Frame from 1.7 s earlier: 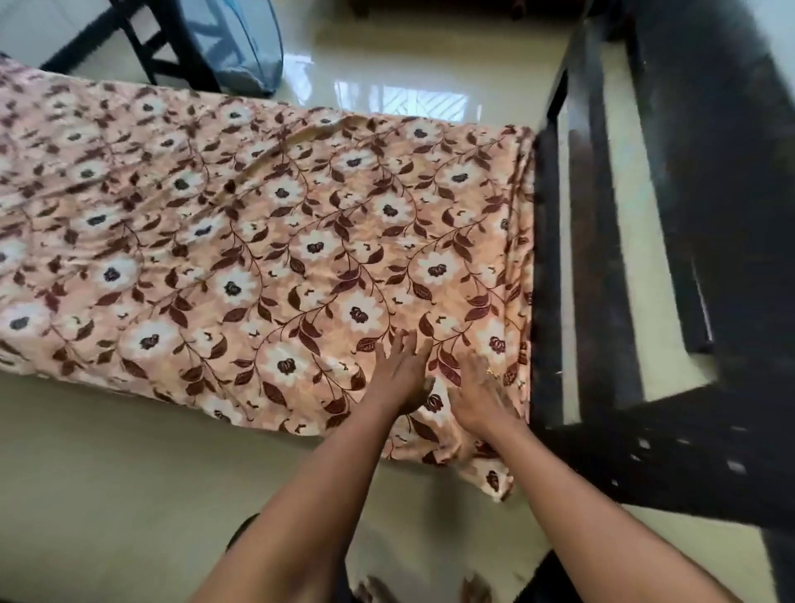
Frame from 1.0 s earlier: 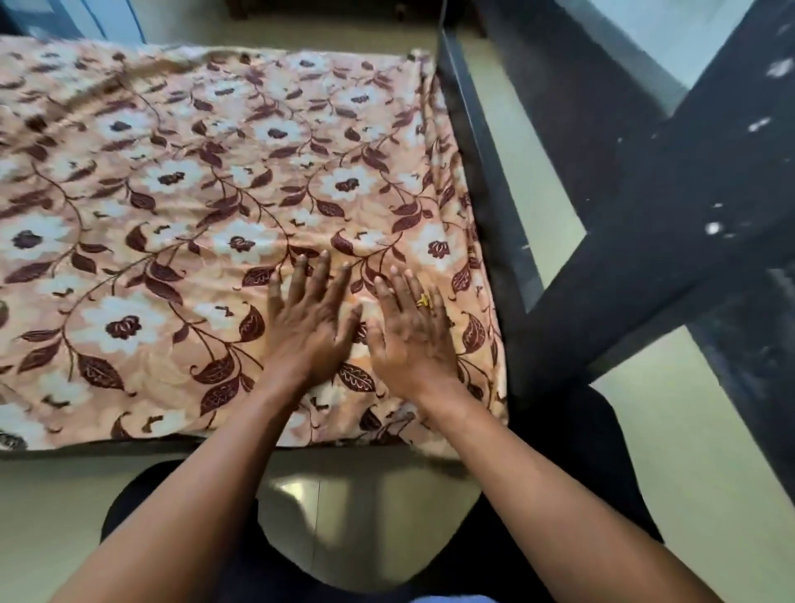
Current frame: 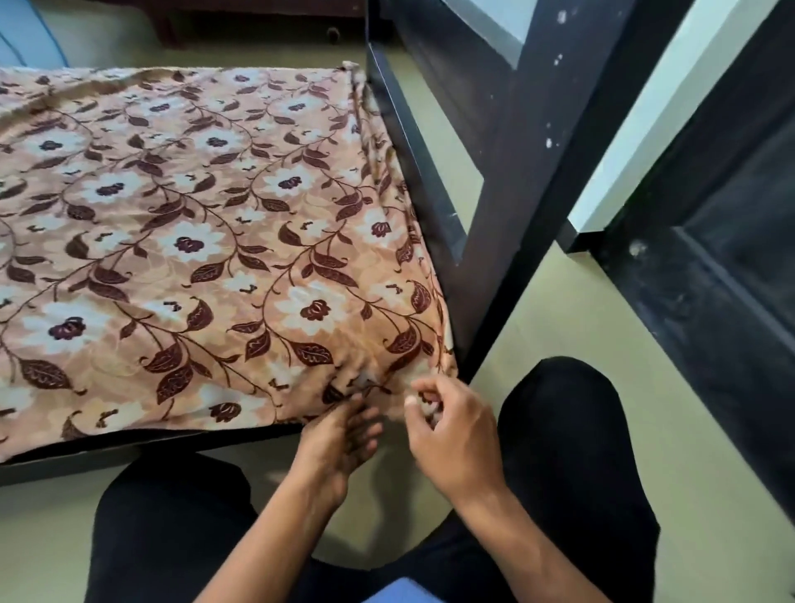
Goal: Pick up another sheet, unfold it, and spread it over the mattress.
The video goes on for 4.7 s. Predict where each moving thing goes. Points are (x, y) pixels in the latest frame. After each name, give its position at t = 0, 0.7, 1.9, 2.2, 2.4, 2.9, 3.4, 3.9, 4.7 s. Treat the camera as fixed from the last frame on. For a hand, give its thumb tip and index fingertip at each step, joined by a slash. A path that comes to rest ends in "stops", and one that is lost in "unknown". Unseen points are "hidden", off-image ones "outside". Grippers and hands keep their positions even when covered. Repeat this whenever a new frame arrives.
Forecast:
peach floral bed sheet: (211, 249) (212, 246) (190, 249) (203, 244) (204, 246) (212, 252) (154, 243) (101, 257) (36, 256)
left hand: (361, 399)/(371, 400) (372, 405)/(382, 409) (352, 385)/(366, 374) (352, 371)/(363, 359) (346, 384)/(354, 368) (343, 410)/(357, 391) (291, 424)/(297, 411) (160, 419)/(165, 404) (85, 465)/(71, 455)
right hand: (411, 394)/(413, 385) (442, 386)/(428, 404) (403, 382)/(407, 363) (412, 369)/(417, 355) (410, 359)/(424, 359) (405, 388)/(409, 362) (389, 383)/(396, 362) (253, 439)/(250, 419) (179, 365)/(165, 339)

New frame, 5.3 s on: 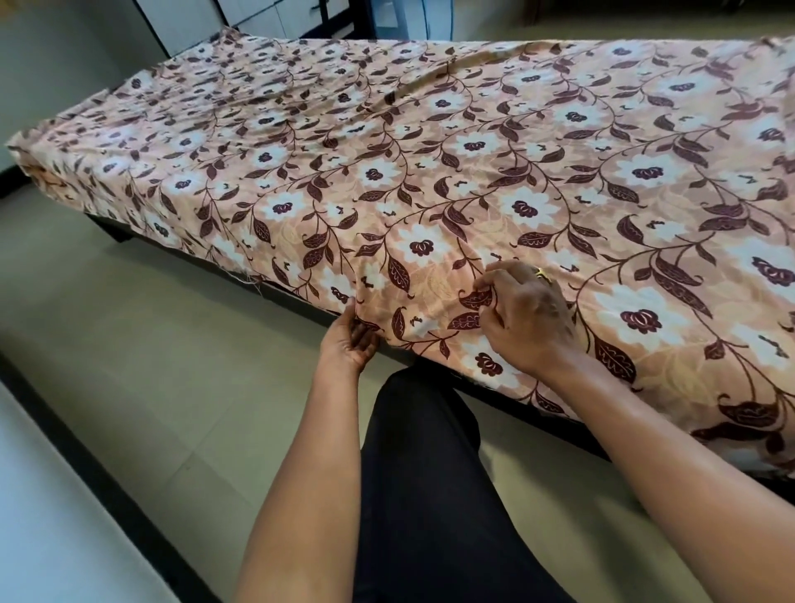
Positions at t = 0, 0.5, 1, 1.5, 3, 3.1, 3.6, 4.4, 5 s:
peach floral bed sheet: (410, 187) (419, 195) (446, 195) (445, 196) (464, 205) (470, 199) (480, 209) (469, 200) (498, 208)
left hand: (360, 299)/(368, 313) (330, 310)/(327, 318) (392, 329)/(393, 333) (482, 363)/(481, 365) (574, 456)/(564, 396) (585, 455)/(571, 394) (589, 461)/(573, 401) (581, 446)/(573, 418) (691, 430)/(687, 432)
right hand: (485, 311)/(483, 288) (457, 327)/(451, 292) (529, 381)/(517, 367) (515, 425)/(526, 381) (593, 470)/(599, 444) (618, 472)/(624, 466) (630, 461)/(623, 447) (599, 476)/(601, 418) (694, 461)/(692, 411)

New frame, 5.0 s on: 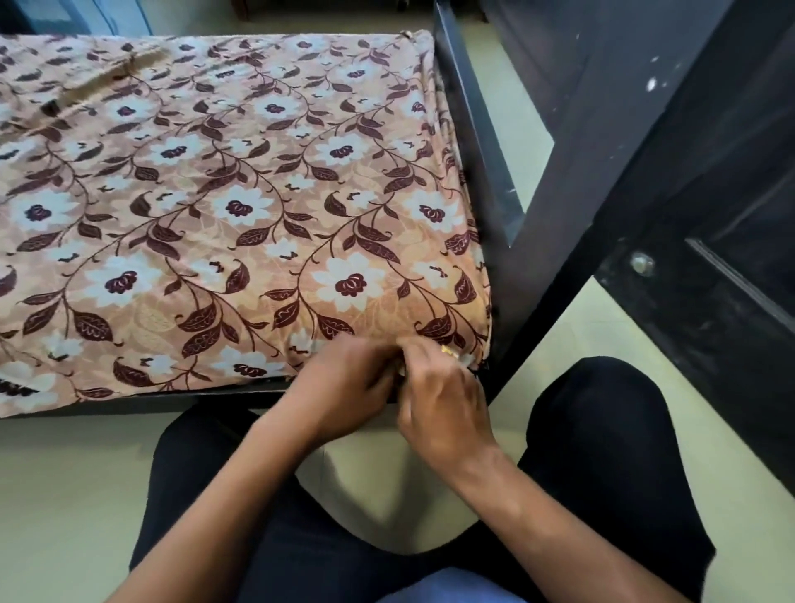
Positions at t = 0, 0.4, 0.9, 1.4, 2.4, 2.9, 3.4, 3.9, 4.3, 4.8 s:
peach floral bed sheet: (236, 211) (150, 204) (150, 204) (150, 204) (150, 204) (150, 204) (150, 204) (95, 214) (134, 210) (70, 210)
left hand: (397, 360)/(404, 361) (375, 327)/(388, 280) (179, 361)/(138, 274) (115, 245)/(70, 206) (134, 248)/(108, 280) (122, 256)/(122, 322) (38, 298)/(60, 270) (17, 393)/(25, 400) outside outside
right hand: (413, 381)/(403, 342) (405, 334)/(449, 269) (282, 350)/(261, 260) (151, 265)/(160, 211) (140, 240)/(195, 216) (143, 269)/(164, 261) (99, 297)/(109, 271) (69, 437)/(91, 390) (44, 433)/(59, 428) outside/(3, 380)

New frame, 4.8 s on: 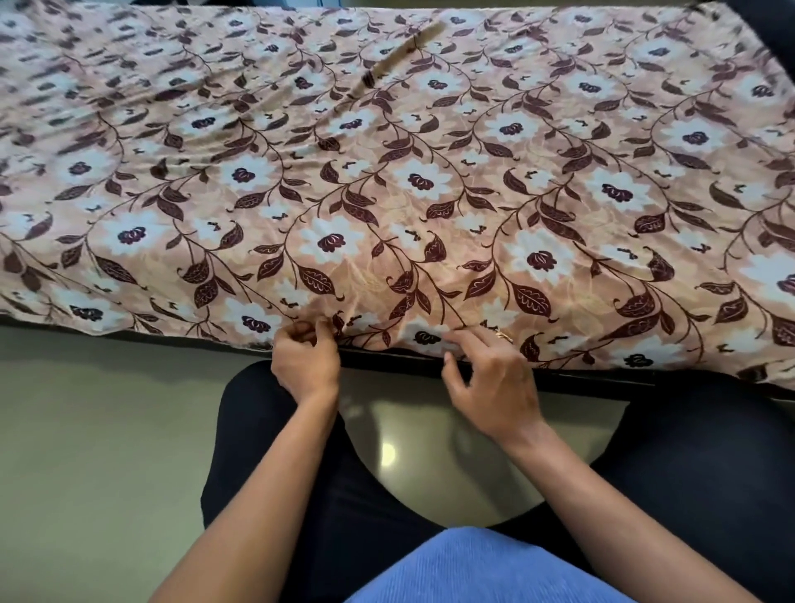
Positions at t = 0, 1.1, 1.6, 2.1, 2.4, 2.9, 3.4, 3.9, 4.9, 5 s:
peach floral bed sheet: (391, 180) (421, 195) (317, 173) (317, 173) (317, 173) (317, 173) (297, 176) (292, 178) (177, 174) (155, 171)
left hand: (317, 314)/(313, 328) (457, 389)/(430, 349) (321, 298)/(333, 298) (242, 202)/(216, 172) (247, 213)/(234, 255) (249, 234)/(231, 270) (131, 305)/(191, 301) (59, 283)/(92, 296) outside outside
right hand: (451, 356)/(447, 341) (469, 411)/(480, 372) (398, 307)/(391, 303) (275, 212)/(290, 173) (278, 210)/(294, 170) (281, 208)/(296, 179) (234, 326)/(225, 324) (206, 335)/(207, 340) (61, 307)/(55, 304) (26, 305)/(48, 309)

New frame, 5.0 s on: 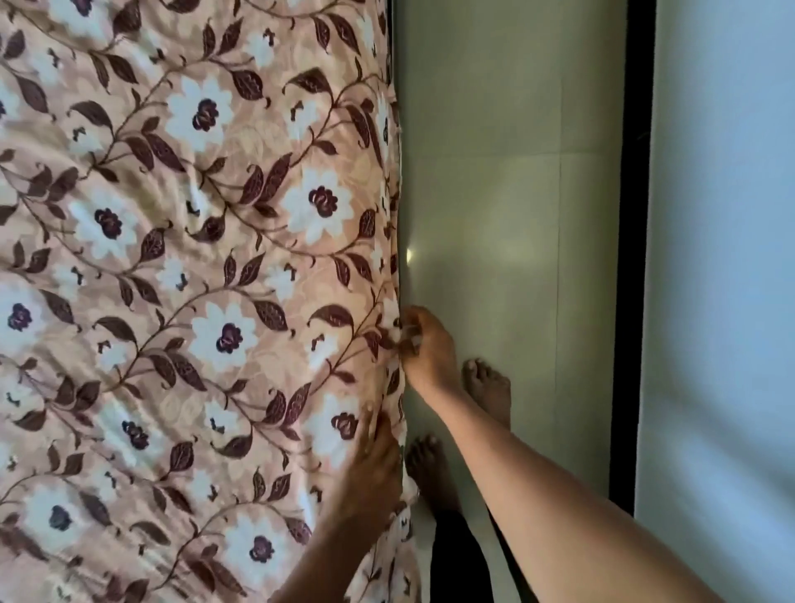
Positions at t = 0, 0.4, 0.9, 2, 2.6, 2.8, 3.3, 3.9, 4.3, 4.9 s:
peach floral bed sheet: (199, 286) (203, 321) (184, 266) (202, 109) (199, 245) (187, 308) (191, 386) (186, 403) (193, 446) (176, 537)
left hand: (379, 485)/(371, 465) (379, 493)/(388, 489) (366, 364)/(377, 347) (390, 229)/(388, 180) (447, 371)/(452, 343) (420, 418)/(412, 418) (384, 581)/(386, 566) (415, 588)/(420, 549) (415, 583)/(422, 544) outside
right hand: (398, 342)/(398, 320) (393, 399)/(381, 390) (352, 247)/(368, 238) (376, 50)/(364, 114) (406, 205)/(397, 205) (423, 341)/(413, 332) (393, 470)/(393, 477) (387, 380)/(361, 377) (392, 421)/(388, 408) outside

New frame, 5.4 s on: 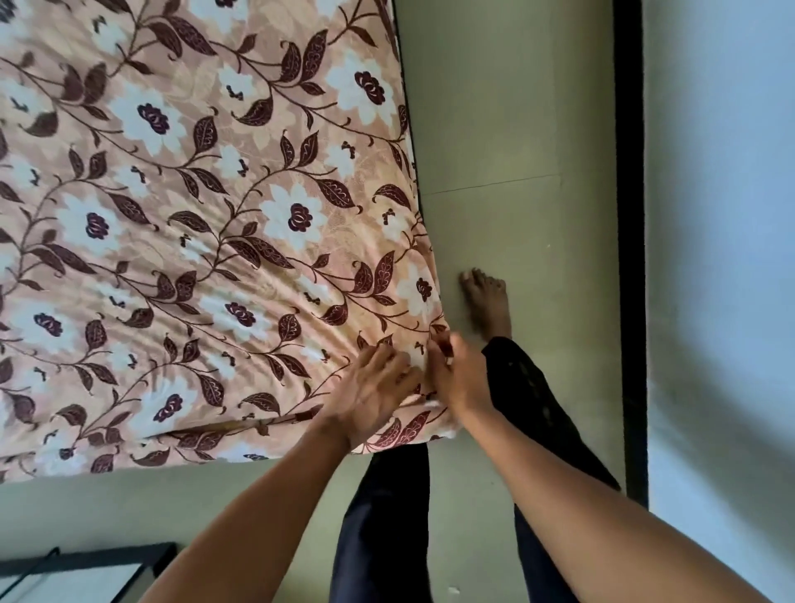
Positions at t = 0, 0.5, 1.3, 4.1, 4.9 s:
peach floral bed sheet: (211, 230) (235, 247) (261, 281) hidden hidden
left hand: (399, 389)/(413, 377) (378, 403)/(397, 401) (462, 387)/(459, 387) unknown
right hand: (429, 344)/(430, 348) (444, 376)/(434, 370) (435, 339)/(434, 337) unknown

